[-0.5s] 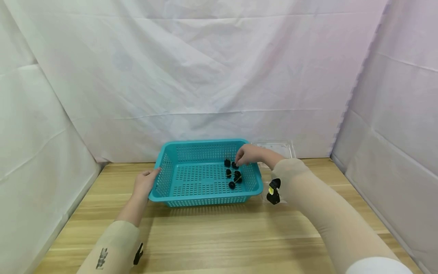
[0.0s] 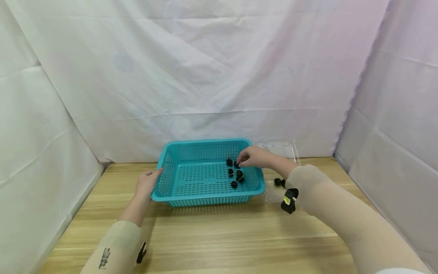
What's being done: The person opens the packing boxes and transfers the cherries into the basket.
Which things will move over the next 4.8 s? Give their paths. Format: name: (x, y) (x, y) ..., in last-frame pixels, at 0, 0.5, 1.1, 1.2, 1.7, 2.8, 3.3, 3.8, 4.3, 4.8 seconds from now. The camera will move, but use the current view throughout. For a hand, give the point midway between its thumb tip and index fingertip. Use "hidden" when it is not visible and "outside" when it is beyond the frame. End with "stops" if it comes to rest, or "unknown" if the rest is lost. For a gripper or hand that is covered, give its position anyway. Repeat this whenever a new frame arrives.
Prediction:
right hand: (238, 166) (243, 166) (260, 172) (263, 172) (273, 176) (290, 175) (291, 177) (291, 181) stops

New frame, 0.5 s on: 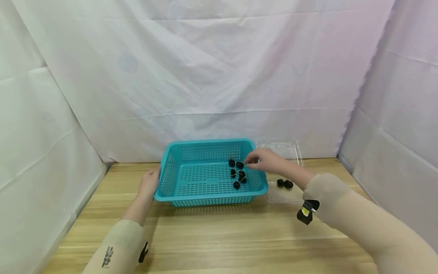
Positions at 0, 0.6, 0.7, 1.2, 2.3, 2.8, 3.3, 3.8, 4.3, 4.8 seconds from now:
right hand: (246, 167) (262, 172) (265, 173) (275, 177) (293, 176) (293, 178) (293, 182) (292, 184) (291, 184) (288, 179)

